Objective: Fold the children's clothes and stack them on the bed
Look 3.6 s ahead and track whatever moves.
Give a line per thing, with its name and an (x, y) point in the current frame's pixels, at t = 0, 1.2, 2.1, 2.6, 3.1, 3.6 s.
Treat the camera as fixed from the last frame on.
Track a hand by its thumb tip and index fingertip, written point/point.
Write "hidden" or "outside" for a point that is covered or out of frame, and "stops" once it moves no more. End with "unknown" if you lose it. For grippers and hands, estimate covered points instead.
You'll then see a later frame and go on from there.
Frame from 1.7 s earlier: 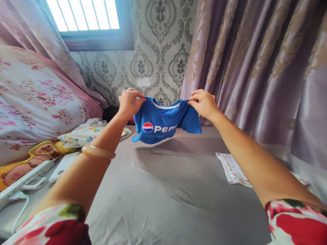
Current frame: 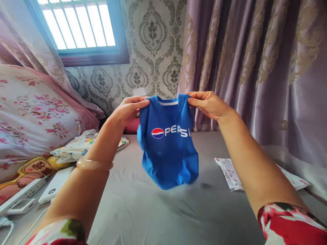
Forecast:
blue Pepsi T-shirt: (168, 146) (163, 144) (165, 179) (165, 178) (164, 167) (165, 169)
left hand: (151, 102)/(148, 103) (122, 99)/(126, 96) (145, 143)/(147, 143) (146, 141)/(147, 140) (148, 138)/(149, 138) (151, 142)/(151, 143)
right hand: (182, 101)/(184, 101) (198, 97)/(194, 96) (178, 141)/(177, 142) (178, 140)/(177, 141) (176, 138)/(175, 139) (174, 140)/(174, 142)

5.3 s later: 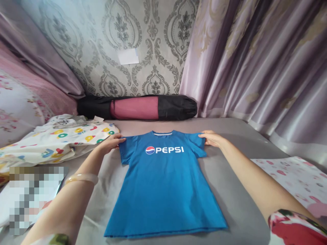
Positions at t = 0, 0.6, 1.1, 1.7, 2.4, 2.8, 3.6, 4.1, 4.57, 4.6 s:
left hand: (128, 139)/(125, 140) (124, 142)/(124, 141) (151, 144)/(149, 137) (185, 175)/(185, 167) (219, 224)/(218, 224) (226, 232)/(227, 233) (134, 203)/(134, 195) (115, 205)/(116, 212) (118, 209)/(116, 215) (119, 209)/(116, 215)
right hand: (197, 136)/(198, 135) (202, 136)/(201, 137) (177, 141)/(178, 135) (189, 147)/(186, 143) (203, 156)/(195, 156) (205, 154)/(197, 155) (193, 198)/(183, 179) (143, 178)/(145, 186) (122, 162)/(121, 157) (123, 161)/(122, 157)

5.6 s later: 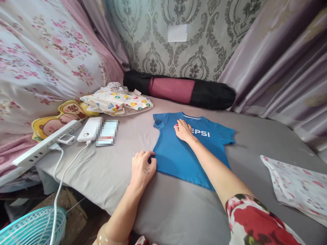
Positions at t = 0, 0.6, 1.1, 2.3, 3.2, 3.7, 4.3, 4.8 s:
left hand: (151, 158)/(155, 155) (147, 158)/(150, 155) (162, 162)/(163, 154) (151, 158)/(153, 155) (227, 144)/(226, 143) (234, 142)/(229, 136) (227, 127)/(227, 128) (205, 121)/(204, 120)
right hand: (175, 126)/(176, 121) (153, 153)/(154, 141) (173, 168)/(169, 155) (214, 190)/(206, 171) (231, 177)/(231, 182) (229, 182)/(228, 184) (229, 187)/(227, 186) (221, 186)/(216, 184)

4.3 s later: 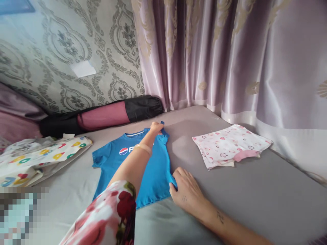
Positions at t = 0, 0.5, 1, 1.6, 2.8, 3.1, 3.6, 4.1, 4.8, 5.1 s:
left hand: (164, 127)/(164, 128) (145, 131)/(144, 131) (147, 139)/(144, 130) (145, 141)/(146, 137) (145, 146)/(150, 137) (144, 146)/(150, 138) (144, 145)/(146, 141) (144, 144)/(143, 139) (139, 143)/(138, 139) (139, 144)/(139, 139)
right hand: (174, 183)/(173, 183) (165, 189)/(161, 190) (158, 194)/(157, 195) (153, 137)/(151, 133) (140, 135)/(146, 128) (149, 134)/(149, 133) (153, 132)/(153, 137) (147, 131)/(149, 128) (144, 133)/(148, 128) (141, 136)/(145, 130)

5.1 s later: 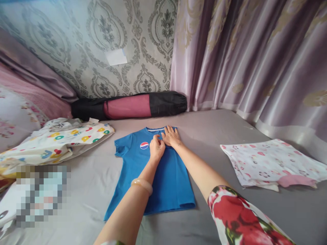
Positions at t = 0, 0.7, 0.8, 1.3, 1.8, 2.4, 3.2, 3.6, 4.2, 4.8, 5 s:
left hand: (160, 141)/(160, 137) (160, 140)/(159, 136) (160, 140)/(159, 136) (162, 150)/(160, 144) (154, 175)/(155, 164) (149, 174)/(150, 167) (143, 172)/(144, 165) (139, 170)/(141, 165) (120, 173)/(119, 175) (124, 174)/(124, 176) (124, 175)/(126, 174)
right hand: (162, 133)/(165, 127) (164, 139)/(167, 133) (163, 139)/(167, 132) (167, 158)/(171, 147) (167, 174)/(171, 158) (165, 152)/(169, 149) (164, 132)/(167, 131) (159, 134)/(161, 128) (134, 136)/(135, 137) (119, 144)/(119, 142) (126, 135)/(125, 136)

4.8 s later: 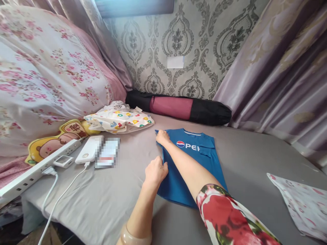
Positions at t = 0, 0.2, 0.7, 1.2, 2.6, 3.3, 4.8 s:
left hand: (164, 163)/(162, 165) (165, 163)/(164, 164) (171, 165)/(170, 164) (177, 172)/(175, 173) (177, 175)/(179, 170) (164, 154)/(165, 153) (160, 155)/(160, 152)
right hand: (158, 136)/(158, 134) (166, 130)/(164, 131) (183, 136)/(183, 132) (187, 140)/(188, 134) (171, 134)/(174, 130) (170, 141)/(175, 135) (161, 175)/(159, 164)

